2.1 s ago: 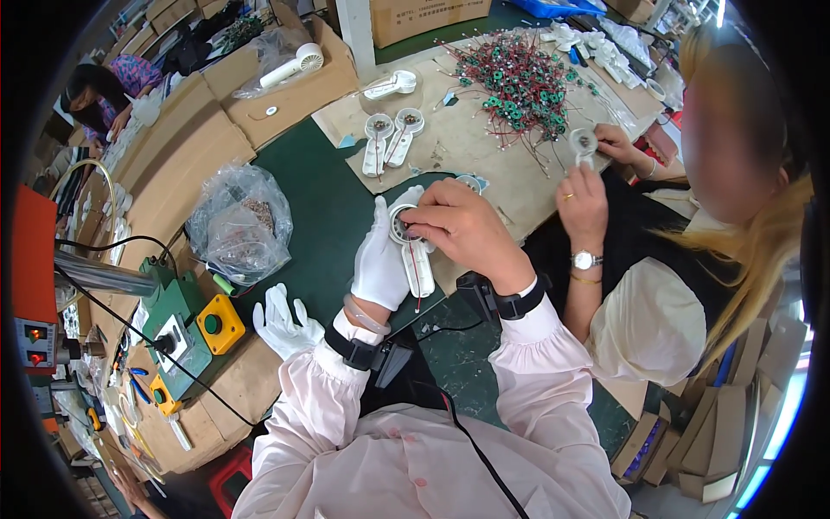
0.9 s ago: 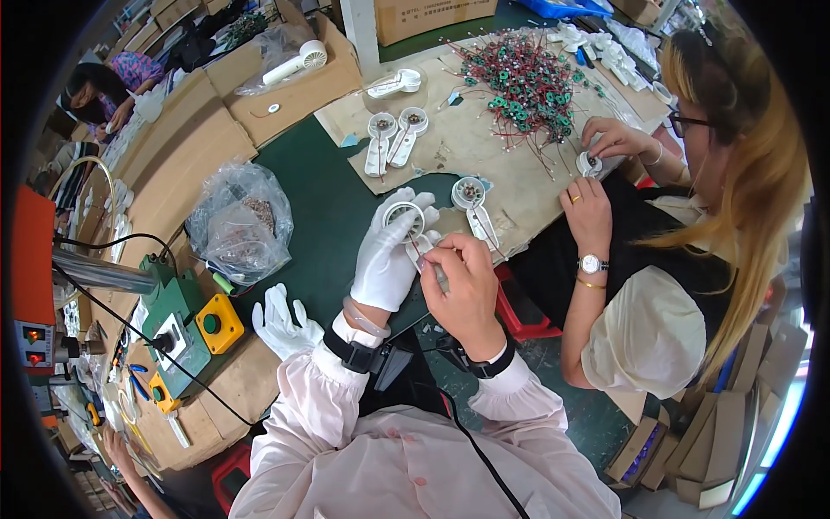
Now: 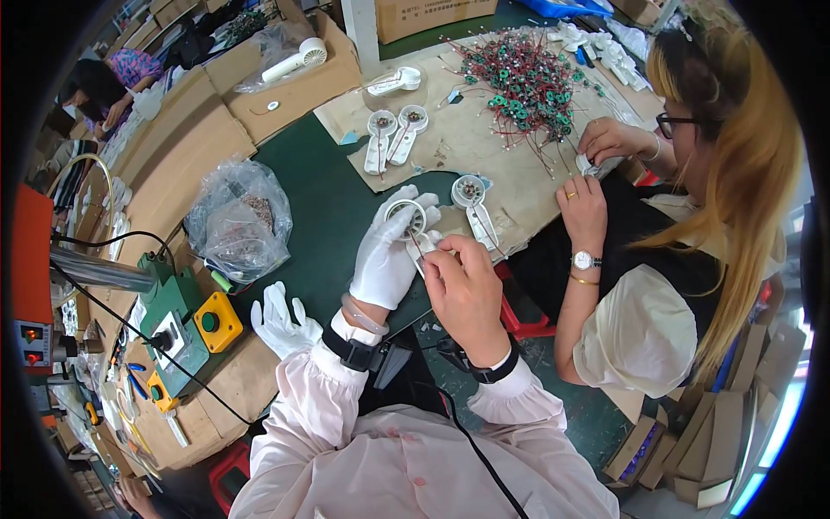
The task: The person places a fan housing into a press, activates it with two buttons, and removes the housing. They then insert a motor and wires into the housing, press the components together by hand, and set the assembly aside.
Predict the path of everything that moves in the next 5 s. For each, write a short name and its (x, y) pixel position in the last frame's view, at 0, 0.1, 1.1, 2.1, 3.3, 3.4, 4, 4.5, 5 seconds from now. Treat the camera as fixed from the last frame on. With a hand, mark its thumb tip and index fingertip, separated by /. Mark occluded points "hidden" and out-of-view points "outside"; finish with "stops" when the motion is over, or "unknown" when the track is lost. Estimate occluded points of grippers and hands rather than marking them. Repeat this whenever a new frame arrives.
white fan housing with motor and red wire: (416, 237) (417, 237) (409, 244) (407, 248) (300, 402) (288, 411) (255, 426) (250, 420) (248, 418)
left hand: (400, 212)/(410, 188) (395, 212)/(411, 190) (396, 208)/(398, 192) (390, 210)/(396, 191) (247, 339)/(294, 321) (238, 350)/(282, 333) (217, 376)/(246, 361) (214, 373)/(238, 360) (212, 369)/(235, 357)
right hand: (430, 267)/(434, 260) (431, 268)/(434, 261) (498, 219)/(513, 204) (471, 285)/(472, 275) (304, 373)/(285, 368) (289, 389)/(271, 382) (249, 411)/(235, 404) (242, 407)/(232, 401) (238, 408)/(229, 401)

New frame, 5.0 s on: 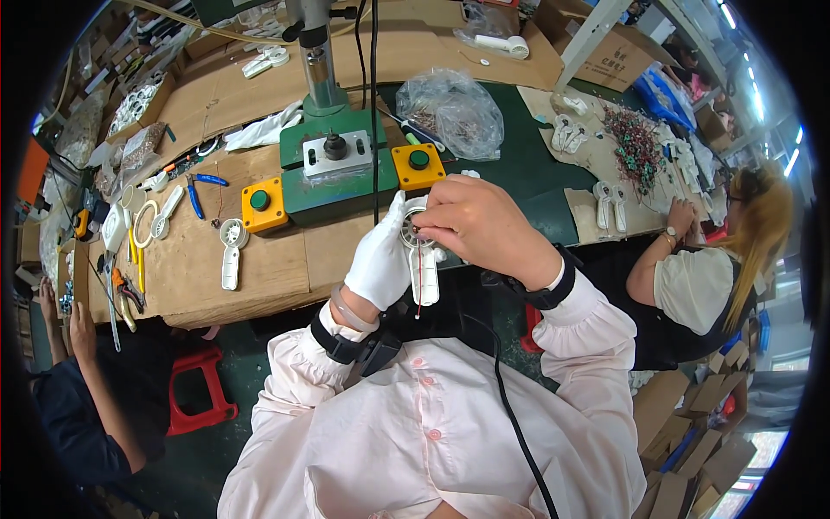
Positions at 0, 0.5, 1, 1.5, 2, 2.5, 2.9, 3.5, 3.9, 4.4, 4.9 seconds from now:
white fan housing with motor and red wire: (423, 256) (418, 253) (374, 220) (341, 151) (343, 154) (336, 157) stops
left hand: (390, 200)/(425, 200) (384, 197)/(422, 197) (329, 185)/(372, 174) (325, 173)/(354, 158) (329, 175)/(354, 160) (307, 208)/(326, 191) (281, 223)/(256, 197) (303, 242)/(286, 222) (305, 243)/(292, 221) stops
right hand: (426, 239)/(422, 226) (427, 231)/(418, 212) (373, 215)/(351, 163) (340, 140)/(326, 103) (342, 144)/(327, 108) (400, 138)/(389, 99) (428, 194)/(424, 160) (482, 144)/(480, 134) (463, 129)/(459, 124) (473, 141)/(468, 141) (467, 134)/(469, 133)

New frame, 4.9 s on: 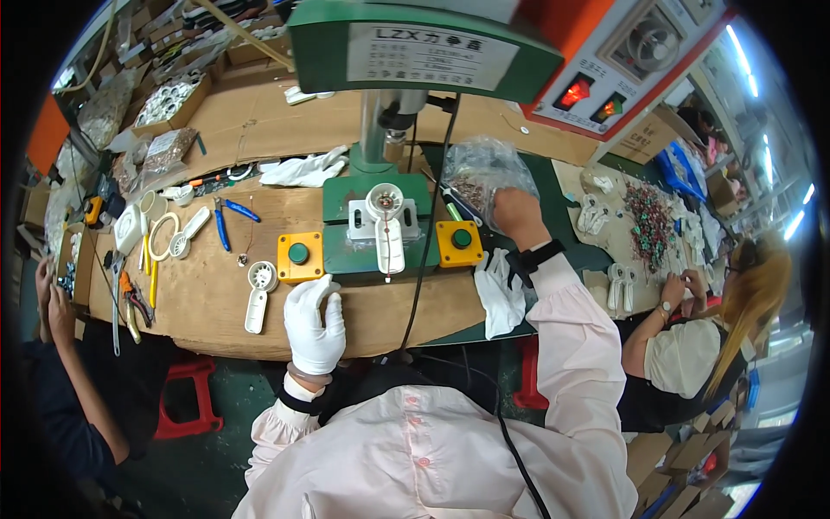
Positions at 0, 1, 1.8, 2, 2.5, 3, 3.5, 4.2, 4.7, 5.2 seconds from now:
left hand: (332, 296)/(328, 278) (334, 296)/(329, 277) (326, 280)/(299, 251) (327, 279)/(299, 249) (331, 276)/(296, 249) (329, 281)/(296, 250) (377, 303)/(363, 272) (359, 248)/(400, 241) (387, 249)/(404, 241) (394, 261)/(399, 250)
right hand: (498, 203)/(500, 202) (393, 196)/(391, 193) (468, 260)/(469, 230) (462, 263)/(460, 233) (466, 270)/(475, 237) (456, 267)/(465, 234) (495, 296)/(510, 269) (492, 299)/(506, 276) (489, 299)/(501, 278) (487, 300)/(499, 279)

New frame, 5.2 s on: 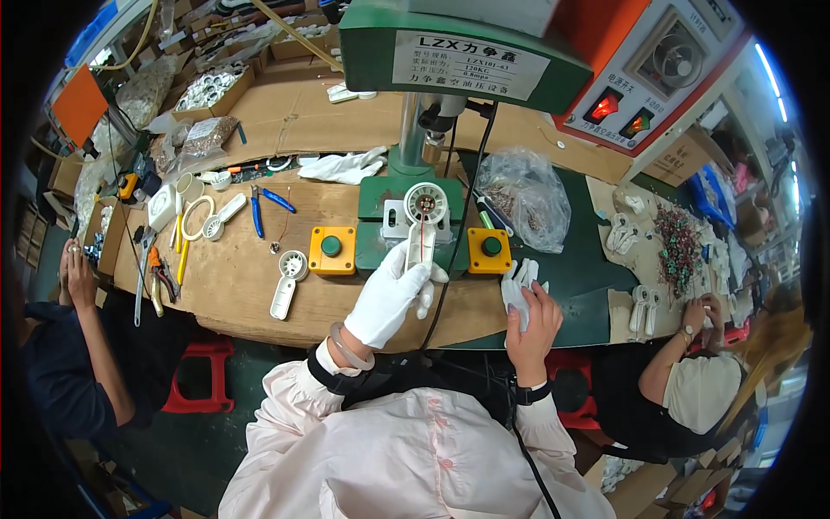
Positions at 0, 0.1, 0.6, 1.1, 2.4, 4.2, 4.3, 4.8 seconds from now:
white fan housing with motor and red wire: (423, 227) (421, 227) (331, 134) hidden hidden hidden hidden hidden
white fan housing with motor and red wire: (637, 308) (637, 308) (637, 308) (637, 308) hidden (592, 284) (585, 282) (454, 306)
left hand: (425, 261)/(432, 252) (423, 262)/(430, 252) (323, 141)/(325, 153) (334, 118)/(339, 116) (430, 354)/(440, 315) (418, 346)/(426, 320) (421, 344)/(429, 314) (416, 271)/(457, 259)

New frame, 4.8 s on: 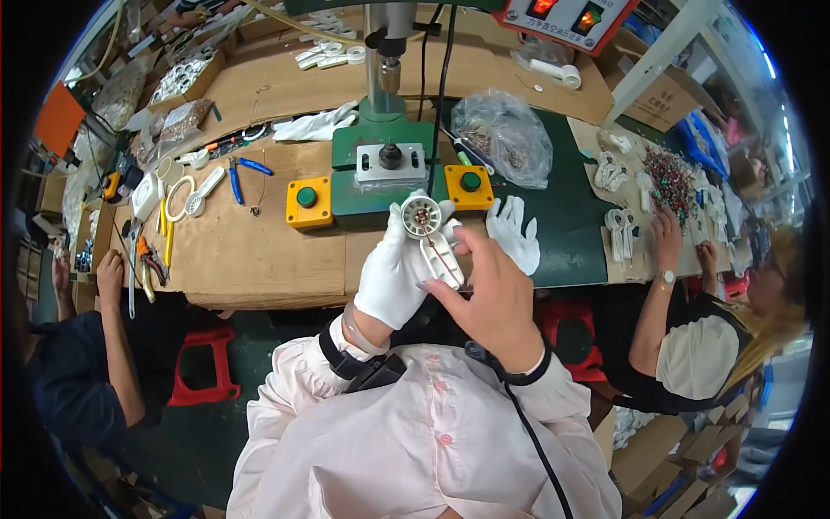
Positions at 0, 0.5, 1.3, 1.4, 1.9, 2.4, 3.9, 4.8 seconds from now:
white fan housing with motor and red wire: (432, 239) (425, 256) (431, 269) (433, 270) (434, 272) (430, 269) (393, 165) (391, 167)
left hand: (391, 210)/(434, 196) (390, 219)/(424, 204) (403, 228)/(437, 216) (405, 228)/(440, 217) (408, 232)/(442, 225) unknown
right hand: (448, 272)/(464, 229) (455, 243)/(453, 230) (450, 247)/(446, 230) (448, 249)/(441, 232) (443, 256)/(438, 243) (441, 254)/(433, 237) (401, 154)/(394, 113) (516, 173)/(512, 158)

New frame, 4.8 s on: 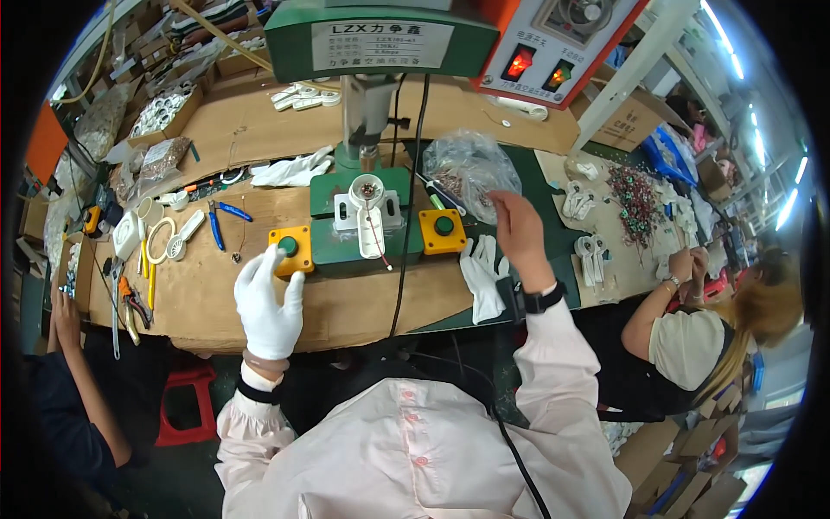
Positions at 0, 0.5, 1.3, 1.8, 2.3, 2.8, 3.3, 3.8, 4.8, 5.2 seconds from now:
small metal bearing: hidden hidden (426, 188) (369, 184) hidden hidden hidden hidden hidden hidden
left hand: (298, 277)/(279, 247) (275, 292)/(260, 273) (277, 292)/(258, 271) (280, 290)/(261, 271) (282, 292)/(261, 272) (296, 279)/(270, 251) (308, 276)/(286, 243) (290, 292)/(262, 266) (364, 237)/(388, 234) (382, 245)/(388, 241)
right hand: (488, 212)/(484, 197) (485, 199)/(486, 198) (435, 193)/(433, 187) (374, 184)/(376, 179) (375, 186)/(374, 180) (446, 238)/(446, 207) (438, 251)/(440, 217) (482, 282)/(495, 258) (477, 283)/(482, 268) (477, 284)/(480, 271)

